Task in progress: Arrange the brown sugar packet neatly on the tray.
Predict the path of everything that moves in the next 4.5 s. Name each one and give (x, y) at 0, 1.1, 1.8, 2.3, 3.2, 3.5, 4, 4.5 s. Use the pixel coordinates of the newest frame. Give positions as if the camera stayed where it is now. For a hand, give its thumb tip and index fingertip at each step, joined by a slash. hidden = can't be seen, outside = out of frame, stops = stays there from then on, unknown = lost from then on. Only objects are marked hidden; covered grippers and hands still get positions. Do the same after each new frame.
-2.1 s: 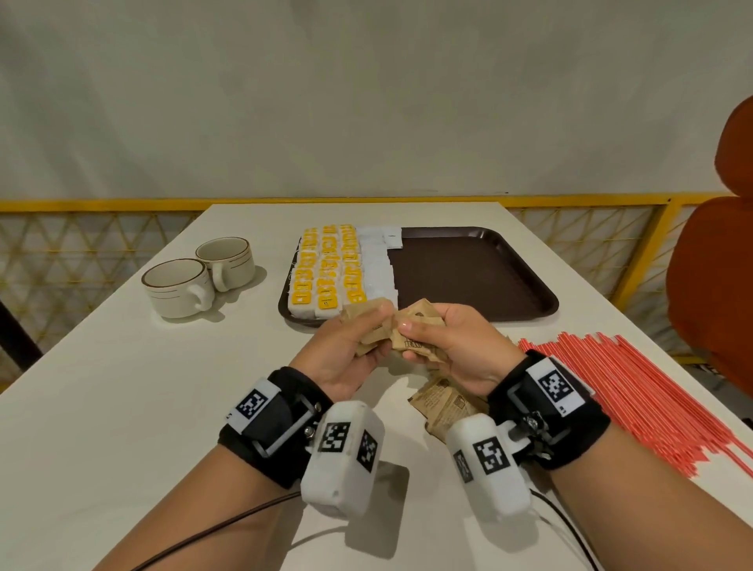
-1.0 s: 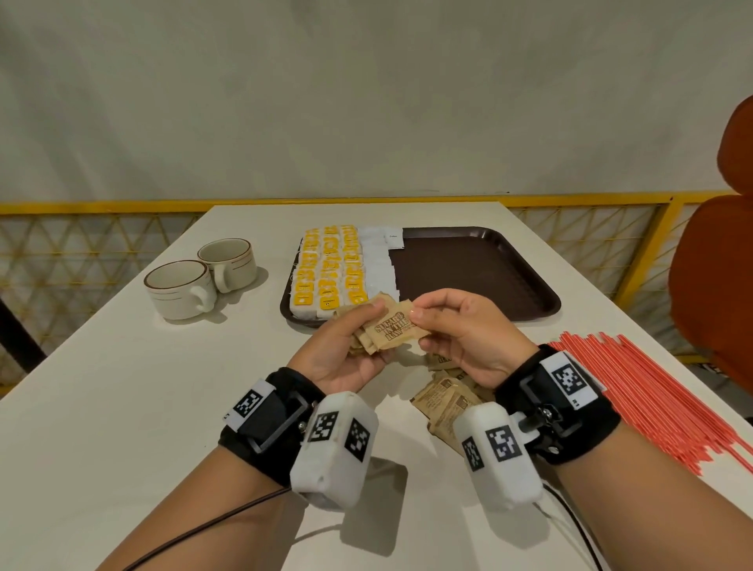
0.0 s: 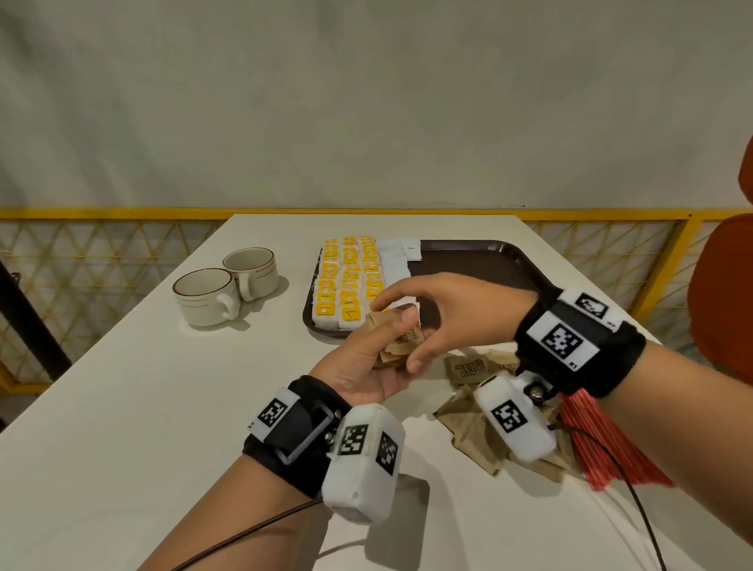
brown sugar packets: (398, 330) (439, 235) (436, 241) (435, 245) (433, 246) (435, 237) stops
small stack of brown sugar packets: (393, 350) (398, 290) (385, 236) (386, 243) (384, 249) (384, 250) (395, 257) (406, 240)
left hand: (421, 310)/(427, 312) (396, 241)/(425, 268) (379, 199)/(410, 220) (382, 205)/(410, 227) (381, 211)/(407, 233) (374, 208)/(406, 237) (375, 209)/(419, 246) (399, 241)/(410, 242)
right hand: (403, 367)/(368, 307) (435, 245)/(435, 236) (437, 249)/(442, 244) (433, 250)/(449, 244) (439, 252)/(448, 249) (427, 219)/(439, 223) (395, 258)/(390, 242) (411, 236)/(412, 231)

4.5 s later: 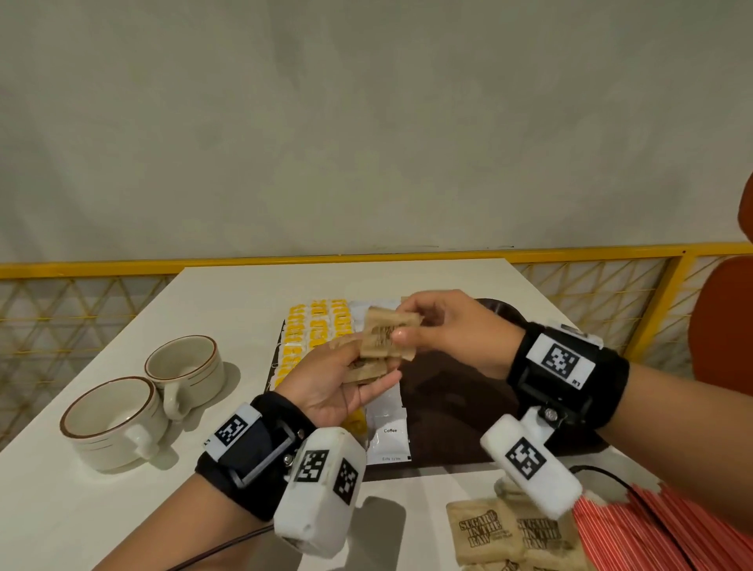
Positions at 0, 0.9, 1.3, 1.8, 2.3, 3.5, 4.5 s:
small stack of brown sugar packets: (386, 338) (426, 321) (425, 319) (425, 316) (431, 328) stops
left hand: (377, 336)/(391, 336) (406, 313)/(410, 310) (414, 284)/(419, 284) (419, 287)/(432, 300) (415, 299)/(420, 309) (410, 292)/(402, 306) (399, 279)/(403, 303)
right hand: (392, 335)/(393, 328) (430, 325)/(438, 313) (424, 291)/(429, 291) (432, 317)/(432, 311) (440, 334)/(443, 325) (440, 332)/(448, 323) (449, 318)/(449, 317)

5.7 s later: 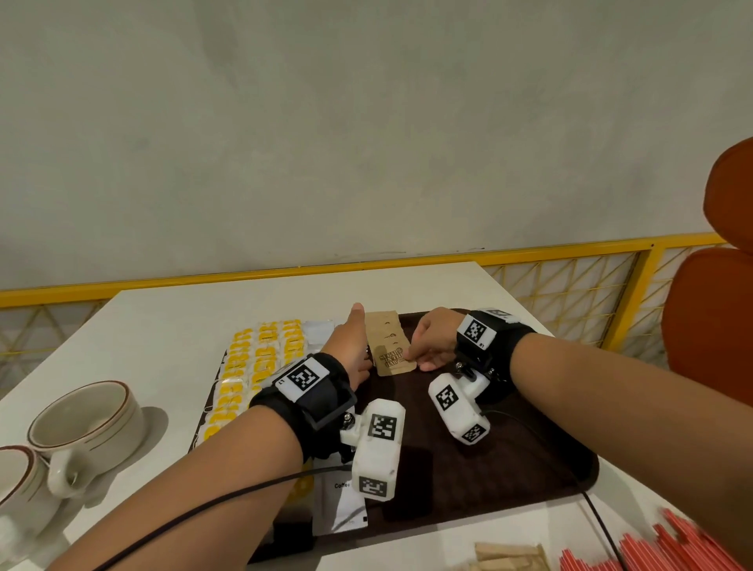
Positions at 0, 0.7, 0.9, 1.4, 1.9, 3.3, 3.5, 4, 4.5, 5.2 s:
handful of brown sugar packets: hidden hidden hidden outside outside outside (397, 570) outside outside outside
left hand: (358, 306)/(364, 329) (364, 296)/(368, 320) (365, 297)/(369, 322) outside outside outside outside outside/(357, 563) outside outside/(379, 543)
right hand: (406, 356)/(413, 352) (410, 334)/(407, 330) (405, 338)/(399, 333) outside/(489, 570) outside/(466, 538) outside/(349, 550) (408, 527)/(395, 515) outside/(383, 550) outside outside

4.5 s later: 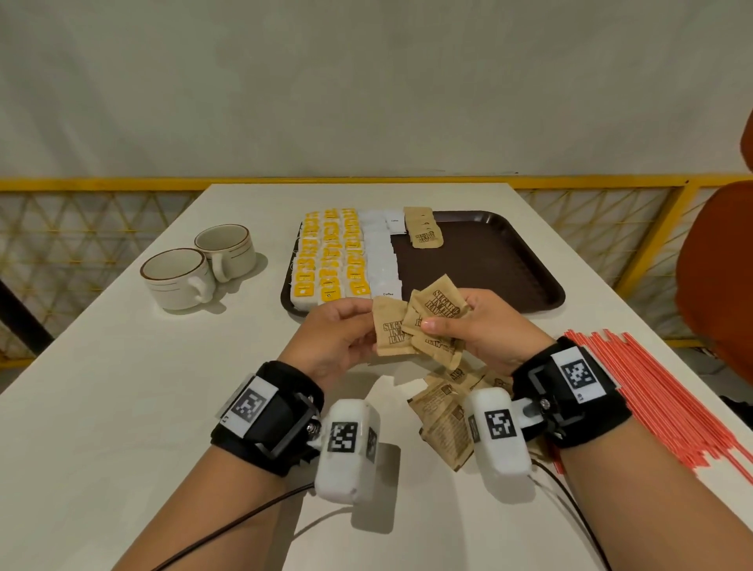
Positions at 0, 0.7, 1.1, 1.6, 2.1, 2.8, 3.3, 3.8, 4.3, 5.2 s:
handful of brown sugar packets: (420, 320) (417, 316) (414, 315) (409, 318) (414, 304) (380, 323) (374, 330) (375, 333) (373, 320) (376, 323)
left hand: (382, 316)/(393, 312) (406, 316)/(413, 295) (380, 297)/(403, 308) (401, 317)/(408, 305) (377, 302)/(387, 287) (347, 276)/(408, 298) (348, 269)/(409, 293) (360, 271)/(399, 288) (348, 269)/(397, 285) (407, 327)/(408, 305)
right hand: (422, 326)/(414, 315) (413, 321)/(405, 308) (423, 299)/(409, 288) (419, 301)/(402, 296) (432, 289)/(420, 276) (389, 317)/(381, 307) (368, 358)/(350, 303) (360, 356)/(345, 314) (371, 296)/(375, 299) (385, 329)/(363, 305)

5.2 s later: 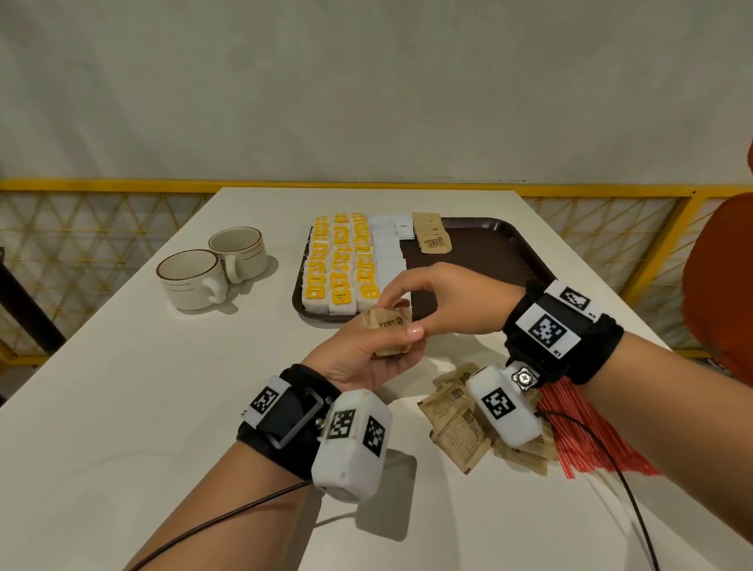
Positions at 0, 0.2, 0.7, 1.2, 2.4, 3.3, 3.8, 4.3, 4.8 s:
handful of brown sugar packets: (388, 326) (387, 329) (393, 332) (405, 306) (439, 245) (439, 248) (423, 226) (425, 221) (419, 216)
left hand: (420, 331)/(420, 309) (427, 340)/(424, 325) (436, 347)/(435, 328) (406, 283)/(423, 296) (419, 234)/(433, 224) (424, 230)/(431, 214) (418, 203)/(433, 204) (410, 175)/(438, 196) (394, 178)/(419, 191)
right hand: (397, 333)/(376, 308) (396, 325)/(387, 313) (401, 334)/(392, 321) (419, 306)/(417, 295) (445, 252)/(451, 239) (449, 239)/(457, 239) (428, 229)/(431, 223) (423, 227)/(422, 219) (425, 223)/(437, 217)

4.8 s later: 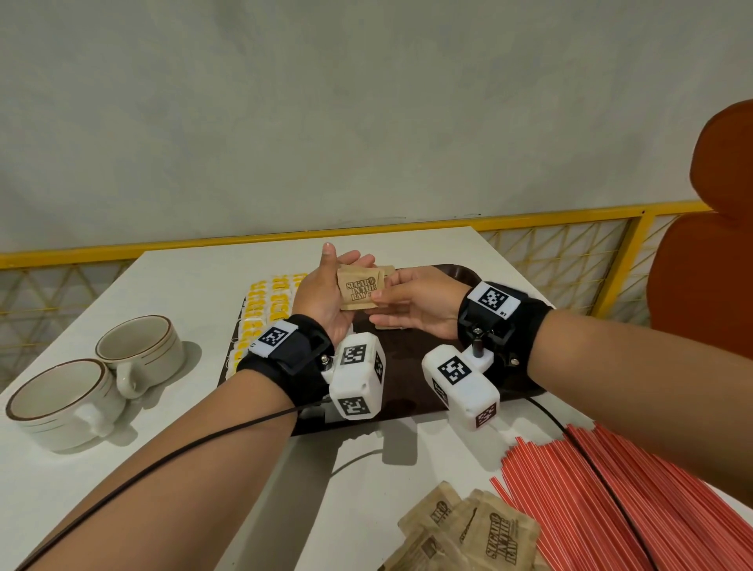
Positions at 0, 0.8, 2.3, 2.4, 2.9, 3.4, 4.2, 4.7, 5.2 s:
handful of brown sugar packets: (362, 287) (403, 310) (399, 322) (397, 322) (396, 319) (398, 317) (398, 312) (398, 324) (397, 319)
left hand: (328, 245)/(361, 255) (383, 296)/(385, 300) (362, 265)/(382, 291) (357, 263)/(378, 289) (360, 259)/(383, 286) (363, 258)/(377, 283) (361, 251)/(372, 282) (364, 261)/(374, 287) (365, 258)/(370, 290)
right hand: (371, 296)/(384, 289) (417, 314)/(425, 309) (415, 312)/(415, 310) (411, 306)/(415, 306) (403, 311)/(411, 315) (408, 307)/(410, 303) (410, 307)/(409, 299) (416, 320)/(418, 318) (411, 318)/(414, 319)

